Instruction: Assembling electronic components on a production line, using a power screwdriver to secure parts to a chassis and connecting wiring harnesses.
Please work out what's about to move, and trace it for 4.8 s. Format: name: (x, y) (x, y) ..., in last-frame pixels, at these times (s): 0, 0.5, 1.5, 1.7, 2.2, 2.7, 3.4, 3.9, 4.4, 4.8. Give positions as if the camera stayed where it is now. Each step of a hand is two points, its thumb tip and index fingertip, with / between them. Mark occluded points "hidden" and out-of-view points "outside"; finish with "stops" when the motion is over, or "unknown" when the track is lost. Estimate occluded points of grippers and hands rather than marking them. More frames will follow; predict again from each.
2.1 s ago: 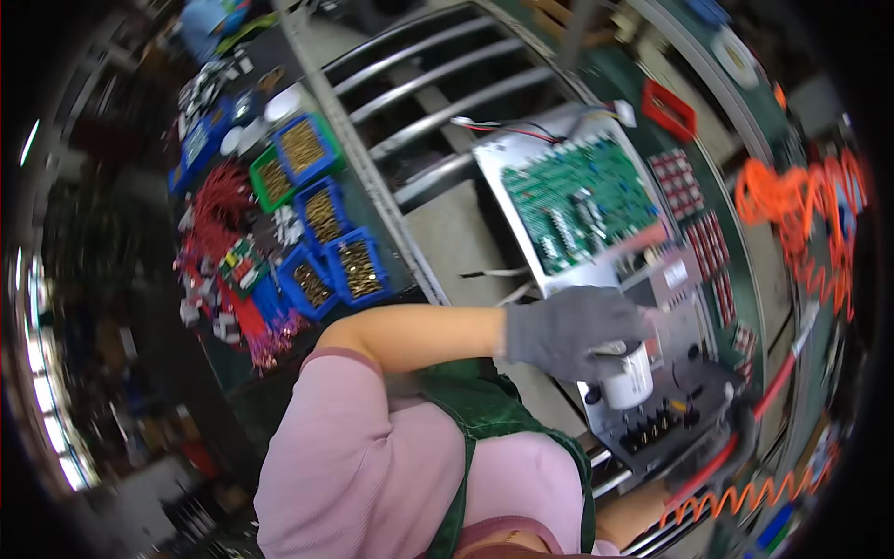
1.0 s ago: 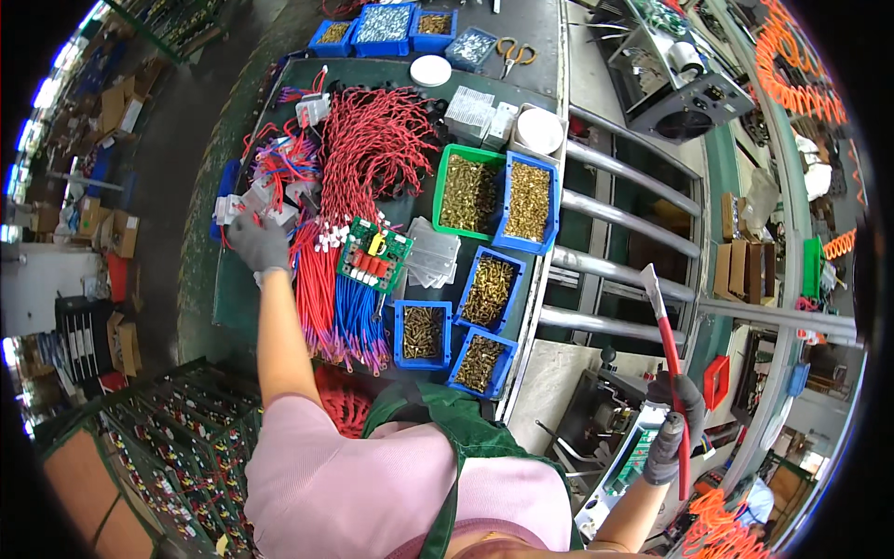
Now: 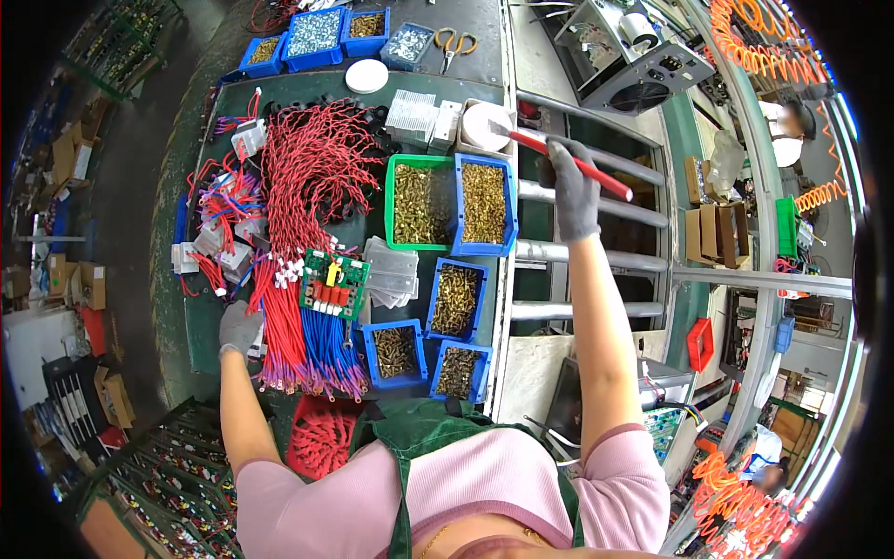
red-handled brush: (559, 157) (539, 141) (543, 163) (553, 165) (546, 287) (570, 334) (575, 360) (575, 349) (595, 307) (622, 175)
black power module with red and blue wire harness: (246, 296) (202, 237) (355, 260) (363, 265) (399, 295) (407, 303) (399, 306) (404, 305) (392, 300) (390, 306)
left hand: (258, 316)/(248, 312) (240, 327)/(232, 294) (347, 284)/(347, 262) (374, 302)/(376, 266) (398, 314)/(402, 294) (397, 323)/(401, 287) (395, 323)/(402, 293) (393, 321)/(401, 293) (391, 317)/(394, 292) (394, 319)/(388, 293)
right hand: (557, 145)/(547, 144) (534, 127)/(526, 134) (550, 156)/(541, 156) (572, 170)/(559, 162) (580, 257)/(548, 254) (534, 295)/(517, 293) (526, 324)/(517, 312) (530, 320)/(520, 310) (567, 291)/(560, 274) (568, 174)/(568, 168)

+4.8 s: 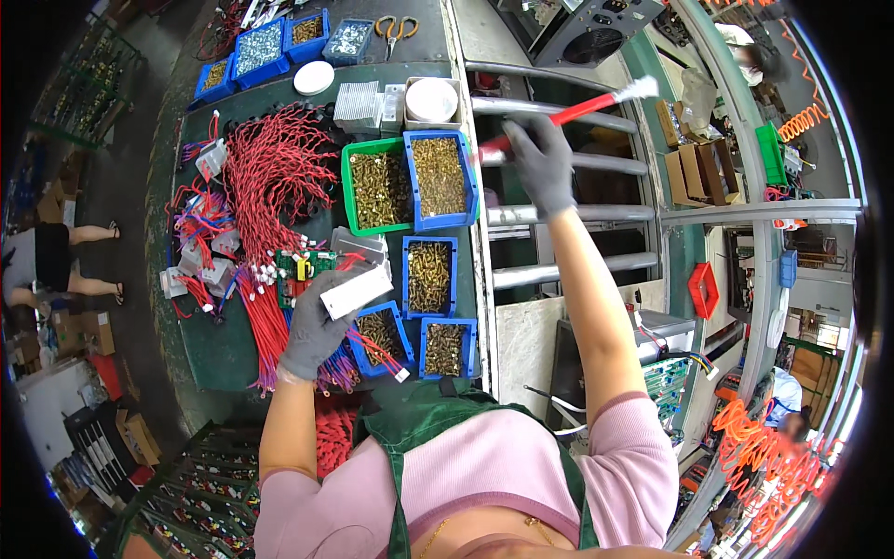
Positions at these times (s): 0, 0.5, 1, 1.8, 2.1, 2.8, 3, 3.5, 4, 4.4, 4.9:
red-handled brush: (566, 116) (468, 98) (461, 104) stops
black power module with red and blue wire harness: (356, 291) (326, 311) (331, 374) (301, 401) (320, 382) (303, 373) (301, 360) (279, 350) (619, 373) (724, 481) (680, 486)
left hand: (361, 304)/(353, 279) (337, 327)/(315, 303) (334, 377)/(324, 345) (278, 397)/(272, 358) (298, 372)/(297, 345) (315, 386)/(303, 361) (311, 373)/(302, 349) (264, 355)/(275, 333) (625, 376)/(655, 302) (736, 483)/(754, 462) (679, 486)/(689, 480)
right hand: (515, 129)/(515, 123) (467, 146)/(466, 139) (442, 345)/(435, 331) (373, 340)/(377, 337) (358, 337)/(365, 338) (383, 335)/(370, 326) (392, 319)/(380, 311) (443, 333)/(432, 321) (622, 486)/(624, 468) outside (648, 555)/(656, 548)

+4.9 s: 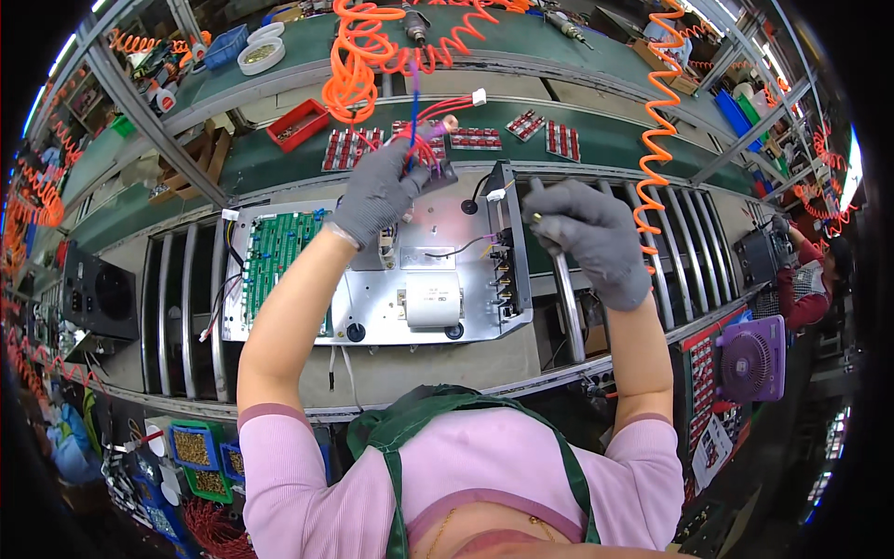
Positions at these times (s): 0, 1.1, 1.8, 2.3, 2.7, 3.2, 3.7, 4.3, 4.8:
black power module with red and blue wire harness: (430, 165) (435, 206) (436, 210) (437, 211) (438, 215) (425, 217) (410, 215) (408, 219) (432, 215)
left hand: (424, 170)/(422, 147) (431, 206)/(426, 195) (429, 204)/(426, 192) (432, 203)/(425, 191) (432, 205)/(434, 171) (425, 195)/(428, 192) (418, 154)/(437, 191) (418, 152)/(438, 187) (422, 173)/(437, 164)
right hand: (543, 225)/(530, 205) (459, 200)/(458, 199) (464, 202)/(468, 197) (466, 202)/(466, 195) (474, 210)/(468, 203) (451, 211)/(446, 194) (418, 218)/(413, 217) (418, 227)/(434, 225) (482, 190)/(478, 177)

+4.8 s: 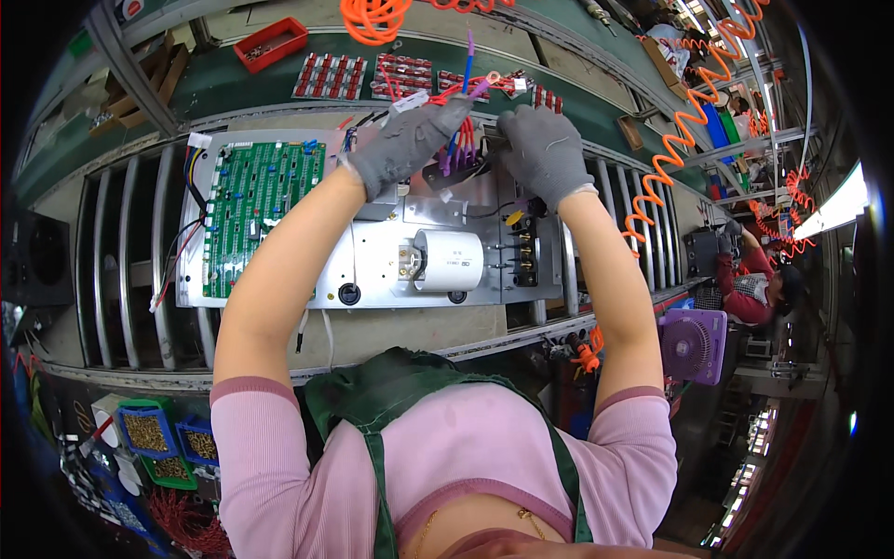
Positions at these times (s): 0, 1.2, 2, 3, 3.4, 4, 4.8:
black power module with red and blue wire harness: (455, 169) (451, 191) (451, 195) (460, 196) (455, 208) stops
pneumatic screwdriver: (556, 347) (526, 355) (665, 189) (594, 149) (558, 135) (526, 123) (520, 141)
left hand: (458, 121)/(468, 114) (440, 179)/(460, 154) (441, 189)/(462, 162) (450, 192)/(455, 177) (446, 200)/(454, 179) (434, 202)/(434, 188) (434, 202)/(433, 195)
right hand: (508, 152)/(505, 137) (518, 351)/(531, 345) (673, 203)/(656, 186) (556, 155)/(566, 116) (527, 161)/(535, 124) (509, 176)/(509, 128) (497, 182)/(500, 143)

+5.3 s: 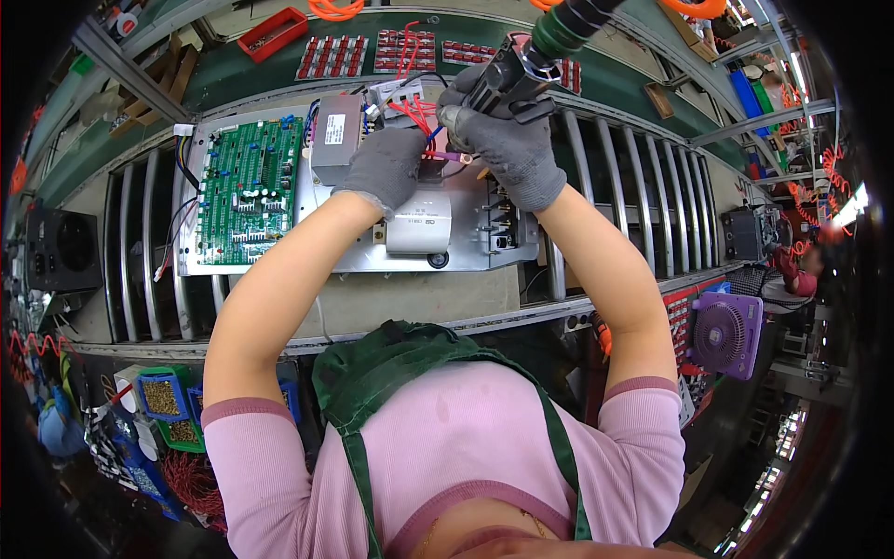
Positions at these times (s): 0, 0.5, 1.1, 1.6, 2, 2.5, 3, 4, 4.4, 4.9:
black power module with red and blue wire harness: (430, 168) (429, 166) (432, 168) (411, 172) stops
pneumatic screwdriver: (510, 80) (505, 78) (502, 77) (508, 89) (541, 68) (459, 57) (447, 79) (434, 83) (451, 115) (446, 82)
left hand: (412, 159)/(419, 151) (422, 161)/(415, 156) (422, 162)/(416, 158) (365, 209)/(364, 175) (396, 224)/(378, 182) (398, 224)/(382, 180) (401, 223)/(387, 192) (389, 206)/(384, 200) (387, 202)/(382, 194) (375, 204)/(382, 187)
right hand: (444, 116)/(454, 82) (447, 114)/(450, 90) (441, 115)/(448, 85) (441, 124)/(449, 80) (489, 109)/(496, 62) (395, 100)/(394, 51) (381, 127)/(378, 75) (378, 153)/(371, 92) (384, 168)/(369, 128) (386, 142)/(374, 103)

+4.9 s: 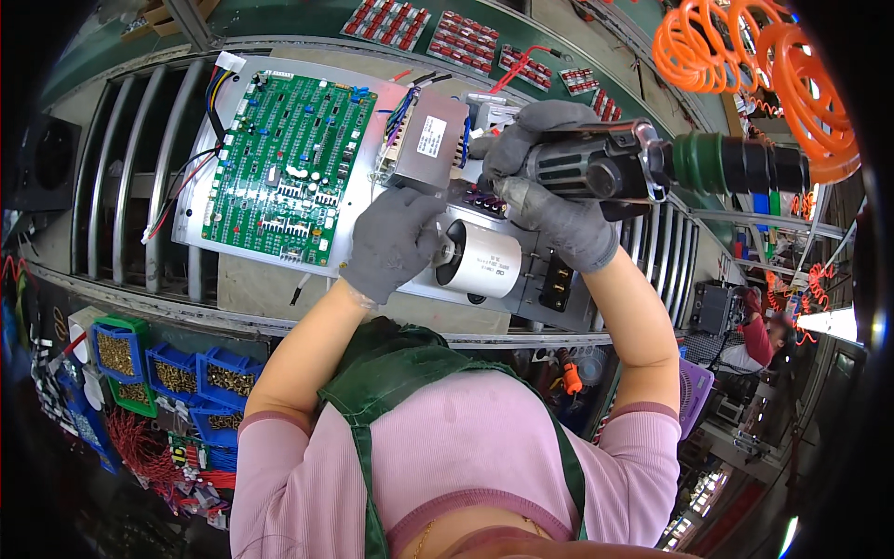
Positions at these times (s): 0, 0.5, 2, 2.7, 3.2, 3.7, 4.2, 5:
pneumatic screwdriver: (598, 165) (594, 164) (581, 139) (652, 157) (672, 202) (658, 201) (633, 264) (645, 206)
left hand: (428, 220)/(440, 204) (425, 220)/(437, 205) (411, 229)/(421, 215) (417, 234)/(428, 217) (418, 234)/(427, 217) (419, 235)/(428, 217) (420, 237)/(429, 220) (433, 245)/(443, 225)
right hand: (506, 191)/(508, 140) (499, 188)/(516, 139) (503, 173)/(523, 126) (585, 177)/(590, 139) (615, 199)/(635, 153) (598, 198)/(617, 152) (574, 268)/(588, 224) (596, 218)/(580, 180)

